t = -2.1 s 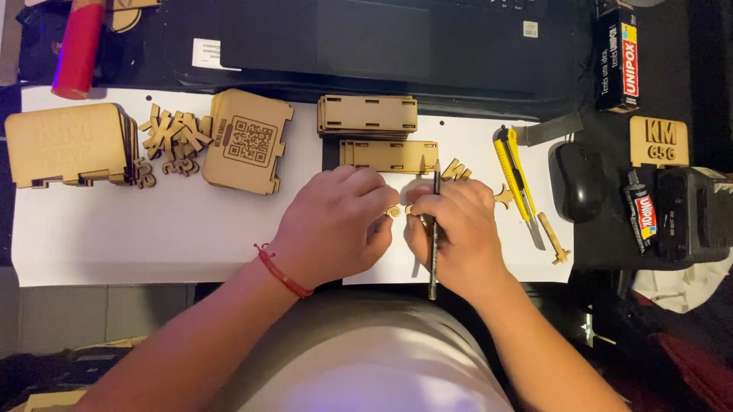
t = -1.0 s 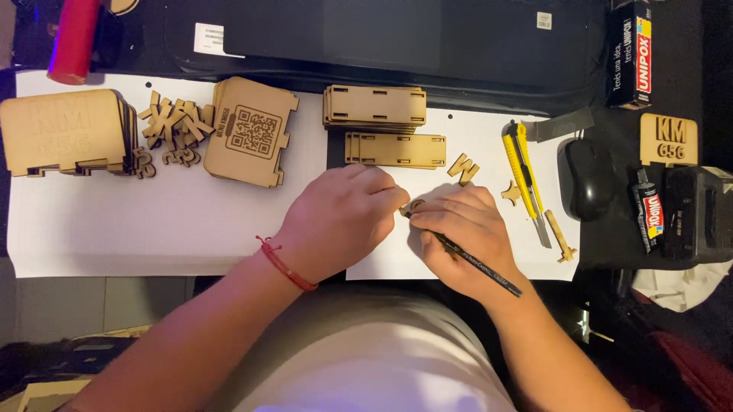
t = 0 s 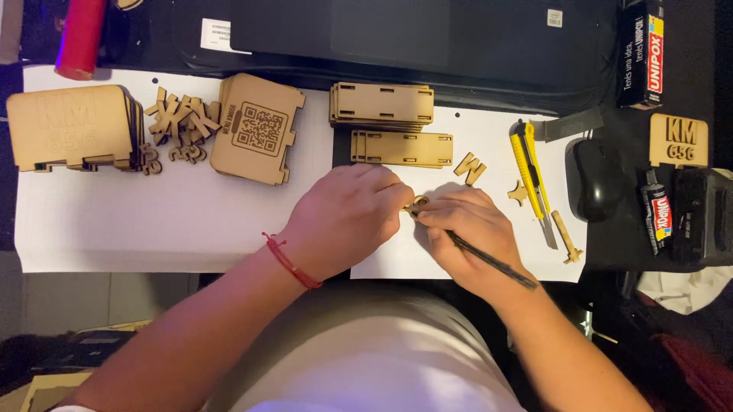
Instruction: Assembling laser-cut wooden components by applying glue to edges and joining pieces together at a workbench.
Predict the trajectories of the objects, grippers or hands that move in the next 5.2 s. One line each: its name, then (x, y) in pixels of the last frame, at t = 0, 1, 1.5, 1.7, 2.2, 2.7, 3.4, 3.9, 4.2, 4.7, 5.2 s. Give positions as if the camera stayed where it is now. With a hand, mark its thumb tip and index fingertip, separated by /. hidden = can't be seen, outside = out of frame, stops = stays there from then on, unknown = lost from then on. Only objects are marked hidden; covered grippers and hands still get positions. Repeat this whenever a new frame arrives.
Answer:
dark pencil: (479, 253) (492, 255) (509, 234) (508, 233) (535, 221) (522, 219) (515, 227) (560, 221) (575, 217) (573, 223) (564, 218)
small wooden digit: (409, 207) (410, 203) (361, 197) hidden hidden hidden hidden hidden hidden hidden hidden
small wooden digit six: (420, 203) (421, 202) (424, 201) (424, 201) (424, 201) (428, 193) (383, 193) stops
left hand: (383, 207)/(396, 197) (395, 202)/(398, 199) (350, 200)/(368, 186) (158, 151)/(169, 130) (360, 208)/(382, 205) (422, 192)/(424, 182) (374, 197)/(376, 189) (423, 194)/(423, 190) (428, 191)/(423, 194) outside outside
right hand: (429, 221)/(417, 219) (440, 222)/(426, 217) (471, 210)/(465, 201) (465, 208)/(460, 198) (498, 195)/(490, 187) (475, 196)/(474, 186) (465, 195)/(458, 190) (509, 191)/(506, 187) (524, 193)/(527, 186) (531, 200)/(530, 192) (524, 198)/(527, 192)

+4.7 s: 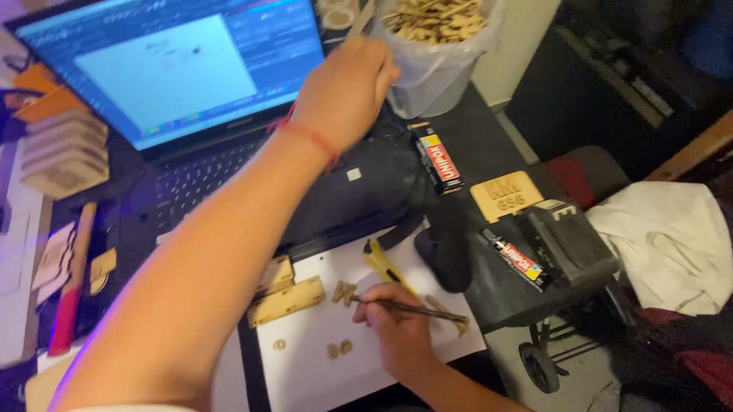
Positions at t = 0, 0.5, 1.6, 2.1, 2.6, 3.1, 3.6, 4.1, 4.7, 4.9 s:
dark pencil: (410, 309) (409, 306) (408, 283) (402, 300) (381, 304) (354, 311) (353, 312) (354, 321) (375, 296) (359, 317)
small wooden digit six: (332, 351) (332, 351) (332, 351) (332, 351) (331, 346) (314, 335) (324, 329) (326, 328) (317, 327) (312, 324)
left hand: (394, 69)/(380, 80) (399, 49)/(432, 19) (125, 378)/(125, 368) (306, 364)/(324, 346) (315, 353)/(313, 355) (298, 348)/(299, 343) (302, 339)/(308, 331) (303, 336)/(308, 328) (299, 336)/(306, 322) (297, 333)/(300, 318)
right hand: (369, 306)/(364, 301) (368, 305)/(365, 301) (399, 289)/(393, 275) (373, 291)/(366, 293) (341, 309)/(341, 305) (323, 329)/(324, 325) (319, 333)/(321, 328) (316, 334)/(319, 330) (341, 308)/(347, 310) (327, 324)/(323, 324)

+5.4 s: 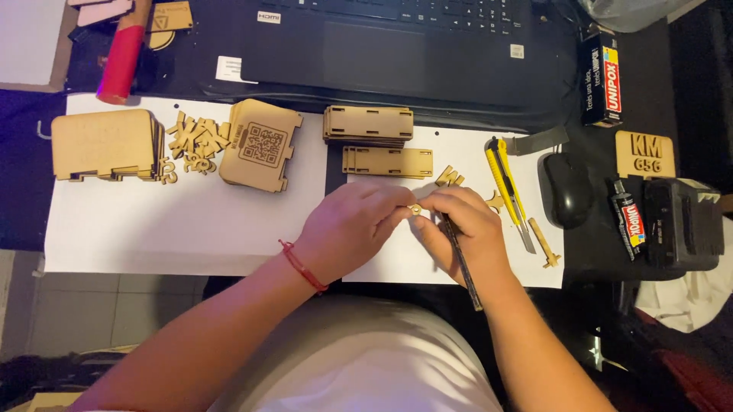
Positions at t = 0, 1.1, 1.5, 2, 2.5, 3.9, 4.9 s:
dark pencil: (460, 259) (495, 256) (493, 255) (527, 236) (546, 232) (511, 224) (504, 209)
small wooden digit six: (434, 231) (434, 231) (434, 231) (434, 231) (434, 231) (434, 231) (418, 213)
left hand: (403, 209)/(411, 199) (420, 219)/(436, 211) (232, 162)/(247, 147) (283, 173)/(294, 153) (408, 207)/(405, 215) (426, 223)/(417, 223) (410, 216)/(412, 214)
right hand: (415, 216)/(420, 206) (430, 222)/(433, 215) (437, 217)/(433, 212) (500, 204)/(466, 199) (532, 190)/(472, 195) (463, 198)/(475, 186) (439, 207)/(442, 205)

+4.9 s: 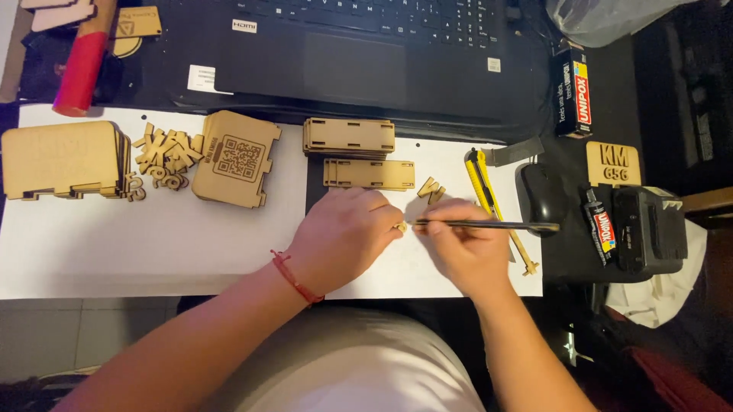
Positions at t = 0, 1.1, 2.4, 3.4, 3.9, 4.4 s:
dark pencil: (486, 224) (463, 233) (422, 243) outside (422, 239) (404, 234)
left hand: (393, 231)/(396, 229) (380, 229)/(387, 227) (140, 176)/(168, 165) (211, 260)/(241, 247) (263, 275)/(292, 275) (185, 357)/(218, 337)
right hand: (422, 223)/(425, 220) (408, 228)/(409, 228) (403, 238)/(395, 229) outside (432, 254)/(419, 229) (410, 244)/(402, 229)

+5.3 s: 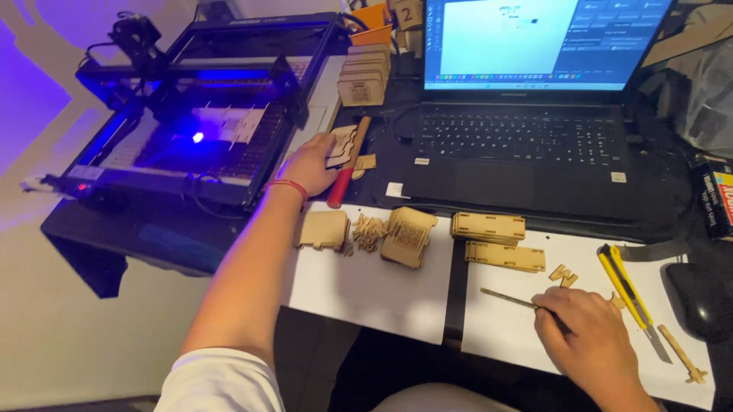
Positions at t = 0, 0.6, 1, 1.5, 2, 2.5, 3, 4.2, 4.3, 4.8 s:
wooden QR code panel: (341, 144) (337, 128) (331, 118) (383, 162) (489, 292) (575, 277) (674, 296) outside outside (595, 390)
wooden panel engraved KM 656: (339, 158) (337, 133) (332, 121) (386, 167) (485, 257) (545, 253) (619, 248) (622, 275) (616, 272) (455, 297)
left hand: (335, 171)/(336, 146) (331, 146)/(337, 128) (318, 126)/(320, 116) (355, 172)/(359, 145) (458, 291)/(458, 295) (529, 261)/(553, 243) (608, 273)/(586, 275) (566, 245)/(553, 268) (562, 246)/(526, 263) (420, 293)/(421, 265)
right hand: (542, 315)/(535, 304) (539, 317)/(534, 302) (539, 317)/(534, 303) (552, 309)/(548, 298) (526, 301)/(526, 258) (626, 296)/(643, 253) outside outside outside (630, 381)/(623, 358)

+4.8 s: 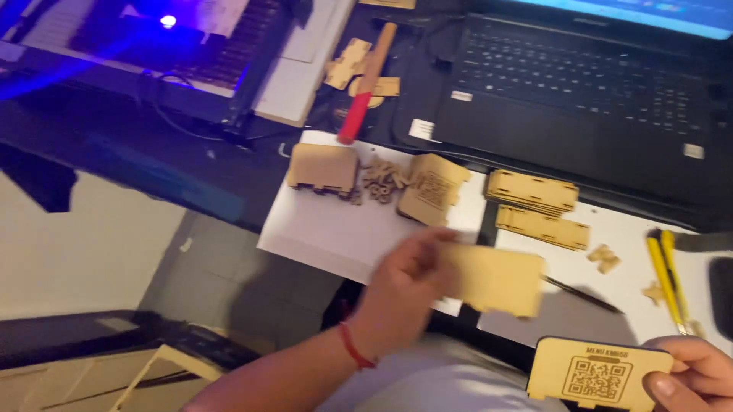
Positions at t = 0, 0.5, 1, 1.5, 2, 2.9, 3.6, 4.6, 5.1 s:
wooden QR code panel: (599, 373) (531, 344) (515, 309) (448, 200) (438, 190) stops
wooden panel engraved KM 656: (490, 279) (315, 166) (328, 166) stops
slotted wooden strip: (348, 63) (348, 63) (348, 63) (348, 63) (348, 63) (354, 62) (520, 156) outside outside
left hand: (452, 273)/(457, 238) (288, 157)/(289, 131) (307, 158)/(302, 130) (381, 194)/(402, 177) (413, 226)/(417, 202) (350, 85)/(345, 58) (479, 165)/(522, 108) (728, 274)/(716, 254) (710, 279)/(625, 280)
right hand: (650, 378)/(645, 353) (570, 340)/(566, 320) (564, 290)/(544, 274) (464, 161)/(454, 150) (535, 73)/(537, 38) (535, 366)/(523, 338) (582, 297)/(600, 243) outside outside

